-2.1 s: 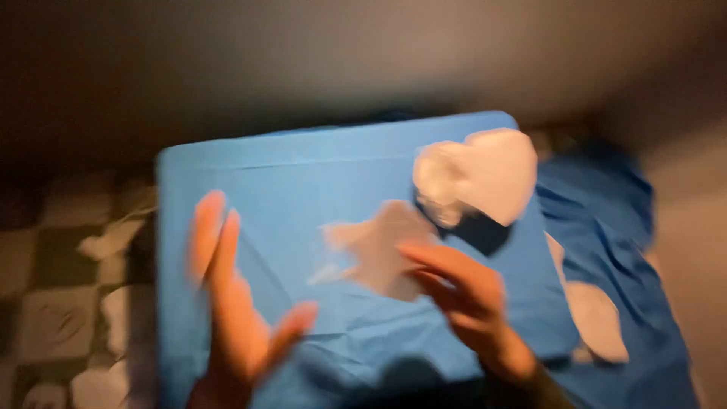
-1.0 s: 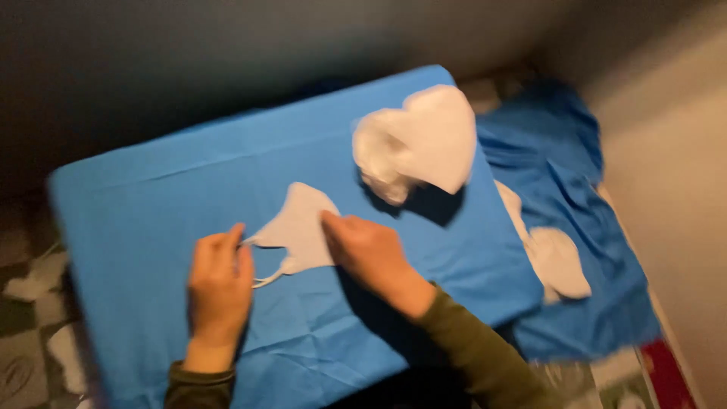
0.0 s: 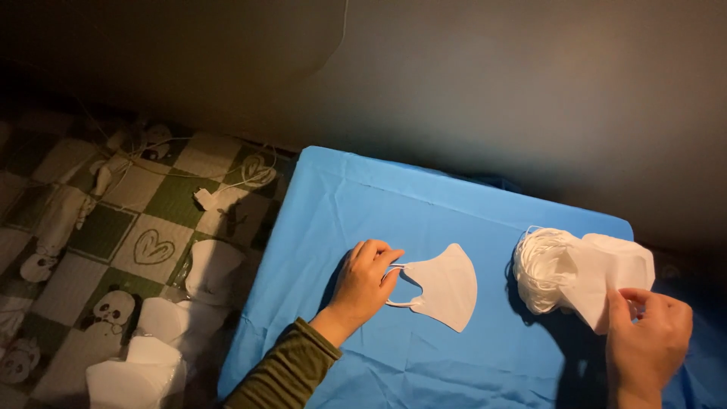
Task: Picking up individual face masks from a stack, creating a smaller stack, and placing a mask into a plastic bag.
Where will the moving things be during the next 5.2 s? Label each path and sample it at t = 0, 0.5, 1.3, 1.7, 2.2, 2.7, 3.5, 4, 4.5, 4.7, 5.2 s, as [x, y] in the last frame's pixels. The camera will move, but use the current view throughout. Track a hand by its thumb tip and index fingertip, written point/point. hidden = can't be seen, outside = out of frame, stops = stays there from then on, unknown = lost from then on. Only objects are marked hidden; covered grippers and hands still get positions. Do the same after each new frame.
white face mask: [602, 278] [564, 304] [447, 282] stops
left hand: [393, 268]/[401, 252] [397, 269]/[401, 252] [396, 268]/[402, 251] [391, 280]/[395, 257] [386, 272]/[391, 268] [393, 266]/[391, 262] stops
right hand: [617, 300]/[624, 297] [586, 319]/[603, 317] [473, 299]/[472, 278] [472, 301]/[468, 280] [470, 300]/[468, 285] [617, 301]/[649, 281] [607, 297]/[653, 283] [606, 297]/[634, 288] [614, 296]/[629, 291] [613, 294]/[648, 288] [640, 300]/[676, 284]

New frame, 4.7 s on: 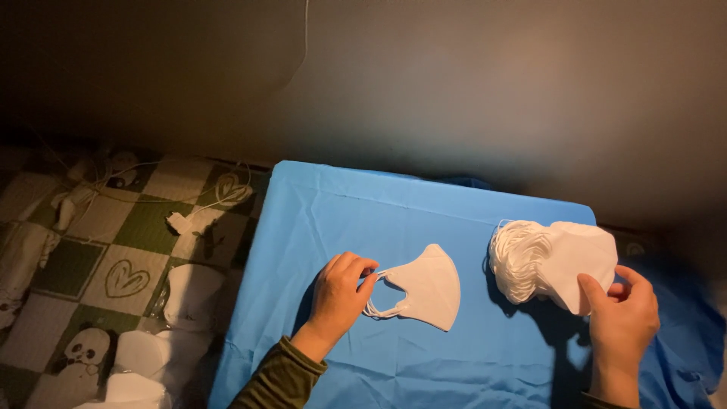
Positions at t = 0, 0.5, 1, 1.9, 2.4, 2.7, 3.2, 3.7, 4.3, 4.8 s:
white face mask: [579, 262] [591, 264] [578, 264] [425, 284] stops
left hand: [372, 273]/[375, 268] [372, 273]/[375, 269] [372, 273]/[375, 267] [379, 278]/[384, 259] [375, 284]/[379, 267] [373, 279]/[382, 271] [383, 287]/[383, 261] [385, 281]/[381, 259] [379, 280]/[381, 260] [372, 276]/[382, 266]
right hand: [585, 280]/[616, 271] [608, 283]/[638, 265] [604, 276]/[600, 275] [456, 294]/[461, 270] [457, 290]/[441, 279] [460, 291]/[442, 280] [542, 291]/[544, 277] [583, 279]/[615, 269] [584, 280]/[618, 267] [582, 281]/[606, 280]

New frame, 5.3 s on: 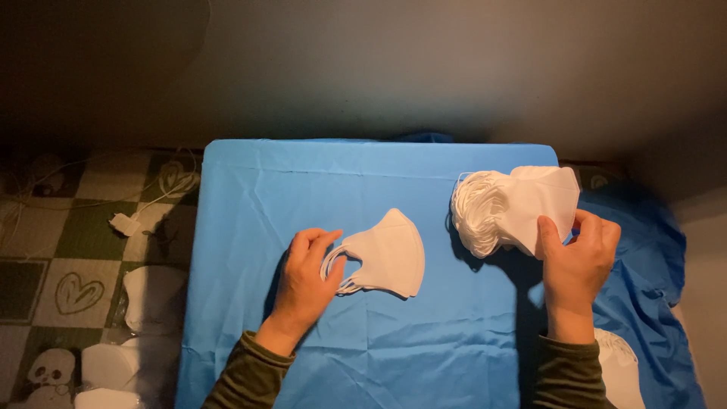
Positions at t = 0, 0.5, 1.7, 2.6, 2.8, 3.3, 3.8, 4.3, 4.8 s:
white face mask: [541, 207] [541, 207] [391, 248] [386, 252] [390, 253] [390, 253] [390, 253] hidden hidden
white face mask: hidden hidden [540, 209] [540, 209] [540, 209] [540, 209] [538, 208] [398, 253] [385, 253]
left hand: [338, 256]/[340, 236] [383, 292]/[381, 259] [340, 256]/[344, 232] [340, 261]/[342, 239] [341, 260]/[343, 238] [347, 252]/[340, 233] [343, 247]/[339, 231] [357, 275]/[343, 217] [338, 258]/[345, 239]
right hand: [546, 224]/[567, 220] [545, 224]/[565, 221] [427, 261]/[430, 228] [423, 261]/[414, 241] [462, 257]/[465, 233] [533, 231]/[576, 211] [543, 234]/[574, 216] [437, 272]/[433, 249] [419, 271]/[419, 239]

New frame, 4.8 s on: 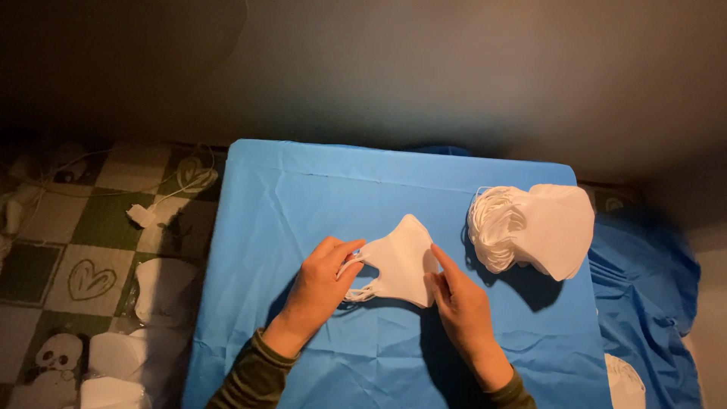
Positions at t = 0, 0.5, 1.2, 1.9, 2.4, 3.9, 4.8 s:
white face mask: [557, 227] [557, 227] [556, 225] [557, 224] [494, 274] [404, 255] [404, 251]
right hand: [433, 280]/[435, 248] [480, 271]/[488, 248] [556, 252]/[592, 221] [558, 249]/[596, 225] [541, 279]/[543, 271] [443, 269]/[447, 242] [558, 266]/[575, 248]

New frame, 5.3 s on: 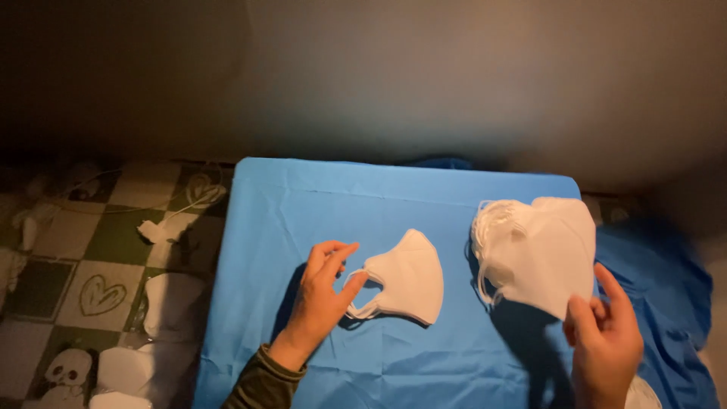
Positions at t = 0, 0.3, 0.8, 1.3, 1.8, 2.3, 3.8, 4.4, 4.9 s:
white face mask: [549, 267] [466, 300] [419, 292] [404, 275] [407, 275] [407, 275] [407, 275] hidden hidden
white face mask: hidden [557, 240] [557, 240] [557, 240] [557, 240] [557, 240] [536, 251] [407, 275] [403, 276]
left hand: [361, 275]/[355, 245] [374, 307]/[373, 250] [371, 289]/[380, 262] [355, 277]/[365, 259] [358, 278]/[361, 257] [359, 273]/[356, 254] [361, 273]/[356, 250] [357, 278]/[364, 258] [356, 280]/[362, 259]
right hand: [571, 298]/[594, 271] [501, 334]/[520, 293] [459, 306]/[451, 289] [442, 289]/[433, 270] [463, 292]/[462, 270] [563, 268]/[602, 247] [569, 284]/[560, 280] [439, 296]/[445, 263] [438, 299]/[433, 275]

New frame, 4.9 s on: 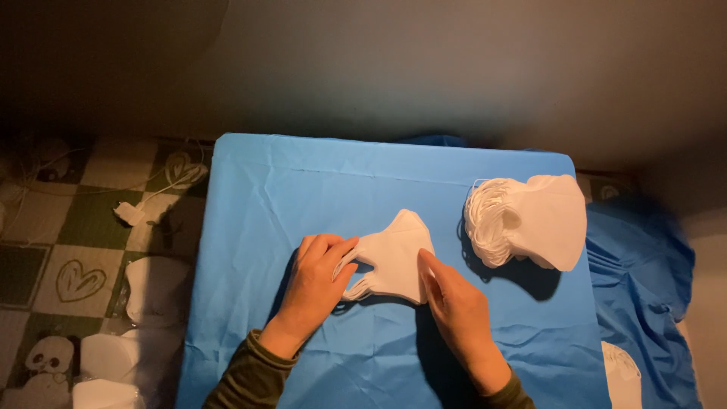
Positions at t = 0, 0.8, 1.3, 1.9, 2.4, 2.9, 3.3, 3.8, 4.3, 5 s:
white face mask: [551, 219] [551, 219] [556, 218] [512, 239] [405, 257] [397, 257] [401, 259] [401, 259] [401, 259] hidden
white face mask: hidden hidden hidden [553, 218] [553, 218] [553, 218] [553, 218] [548, 220] [553, 226] [408, 259]
left hand: [349, 262]/[355, 240] [358, 257]/[352, 234] [358, 257]/[352, 234] [353, 261]/[350, 226] [352, 264]/[359, 238] [349, 265]/[354, 241] [361, 263]/[352, 240] [357, 260]/[349, 238] [359, 262]/[349, 234] [351, 265]/[357, 242]
right hand: [432, 280]/[427, 255] [557, 248]/[578, 226] [556, 248]/[586, 221] [541, 280]/[542, 259] [436, 282]/[446, 244] [426, 283]/[429, 255] [532, 260]/[550, 235] [546, 251]/[574, 234] [581, 252]/[577, 252] [444, 282]/[451, 248]

